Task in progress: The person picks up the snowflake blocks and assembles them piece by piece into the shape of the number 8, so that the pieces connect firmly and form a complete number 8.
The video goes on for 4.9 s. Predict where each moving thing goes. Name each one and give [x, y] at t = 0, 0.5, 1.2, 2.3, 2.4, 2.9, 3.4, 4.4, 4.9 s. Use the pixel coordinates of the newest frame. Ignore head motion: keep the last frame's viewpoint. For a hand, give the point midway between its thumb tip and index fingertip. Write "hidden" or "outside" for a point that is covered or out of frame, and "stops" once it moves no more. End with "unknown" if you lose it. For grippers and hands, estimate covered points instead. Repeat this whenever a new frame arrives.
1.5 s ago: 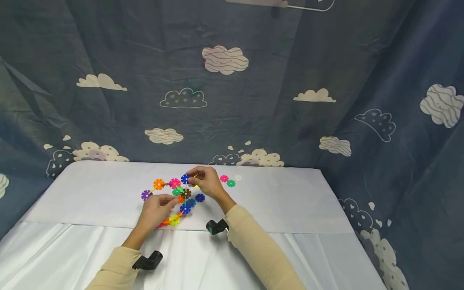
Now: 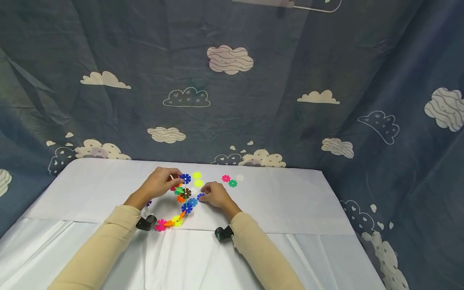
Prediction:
multicolored snowflake block assembly: [171, 202] [171, 202] [172, 203] [173, 202] [174, 202] [173, 202] [177, 193] stops
dark blue snowflake block: [201, 197] [198, 184] [192, 171] [190, 169] [190, 169] [189, 168] [172, 158] [166, 162] [168, 161]
light blue snowflake block: [193, 202] [193, 202] [193, 202] [193, 202] [193, 202] [193, 202] hidden hidden [180, 153]
left hand: [191, 180] [192, 180] [192, 180] [191, 177] [192, 178] [190, 176] [179, 167] [176, 161] [177, 161]
right hand: [207, 195] [207, 181] [200, 165] [197, 169] [197, 170] [197, 166] [204, 194] [207, 192] [191, 151]

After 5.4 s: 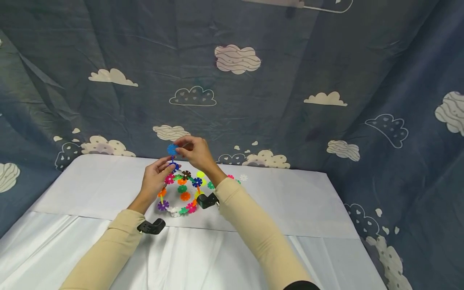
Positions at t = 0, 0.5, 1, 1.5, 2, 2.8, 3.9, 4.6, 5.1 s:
light blue snowflake block: [173, 150] [171, 151] [171, 153] [172, 155] [176, 154] [179, 154] stops
left hand: [182, 159] [181, 160] [180, 160] [177, 154] [180, 153] [186, 154] [187, 153] [187, 155] [192, 156]
right hand: [183, 147] [182, 149] [182, 152] [183, 152] [204, 181] [208, 187] [196, 149] [195, 152] [194, 154]

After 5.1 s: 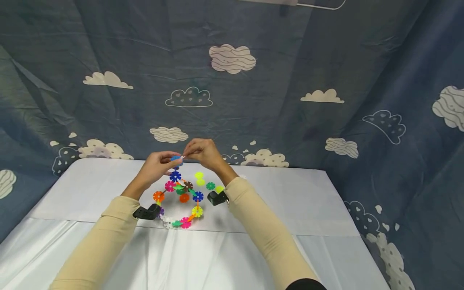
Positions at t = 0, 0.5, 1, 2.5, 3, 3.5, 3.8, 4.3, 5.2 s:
orange snowflake block: [184, 197] [184, 197] [184, 197] [193, 153] [190, 155] [189, 153] [183, 152] stops
green snowflake block: [181, 192] [181, 192] [181, 192] [181, 192] [181, 192] [181, 192] [181, 192] [186, 181] [197, 160]
right hand: [191, 155] [197, 168] [197, 198] [202, 150] [198, 153] [201, 152] [198, 182] [193, 191] [204, 162]

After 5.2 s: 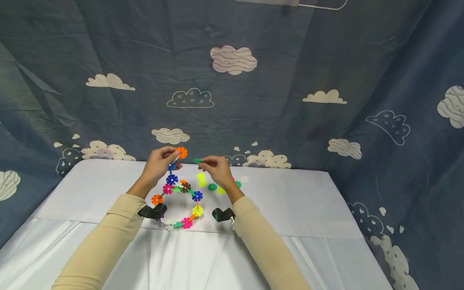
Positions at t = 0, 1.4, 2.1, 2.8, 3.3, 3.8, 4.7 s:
green snowflake block: [198, 161] [192, 156] [193, 156] [192, 156] [188, 155] stops
right hand: [205, 163] [200, 154] [202, 155] [202, 155] [198, 155] unknown

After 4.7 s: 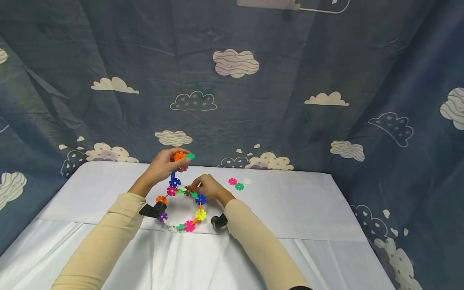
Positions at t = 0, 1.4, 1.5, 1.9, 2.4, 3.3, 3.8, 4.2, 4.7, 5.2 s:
orange snowflake block: hidden [198, 158] [197, 158] [198, 155] [193, 153] [191, 153] [192, 152] [192, 152] [191, 152] [187, 151]
yellow snowflake block: [223, 193] [223, 193] [223, 193] [223, 193] [223, 193] [217, 176] [198, 156] stops
right hand: [200, 188] [206, 156] [207, 155] [207, 154] [224, 182] [223, 176] [208, 157] [207, 157] [206, 157] [219, 182]

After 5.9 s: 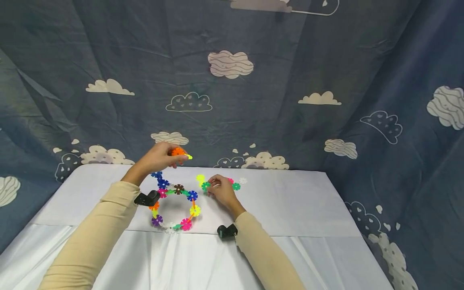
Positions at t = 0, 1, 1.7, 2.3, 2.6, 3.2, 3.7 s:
multicolored snowflake block assembly: [173, 197] [175, 197] [176, 197] [175, 196] [173, 196] [168, 194] [155, 195]
light blue snowflake block: [157, 175] [158, 175] [161, 177] [158, 174] [156, 173] [144, 175] [128, 185]
green snowflake block: [206, 187] [198, 158] [196, 161] [195, 159] [193, 160] [179, 154] [157, 154]
left hand: [195, 157] [195, 158] [198, 159] [201, 158] [199, 159] [185, 154] [165, 152]
right hand: [214, 184] [208, 156] [207, 159] [205, 158] [211, 162] [243, 186] [241, 186]

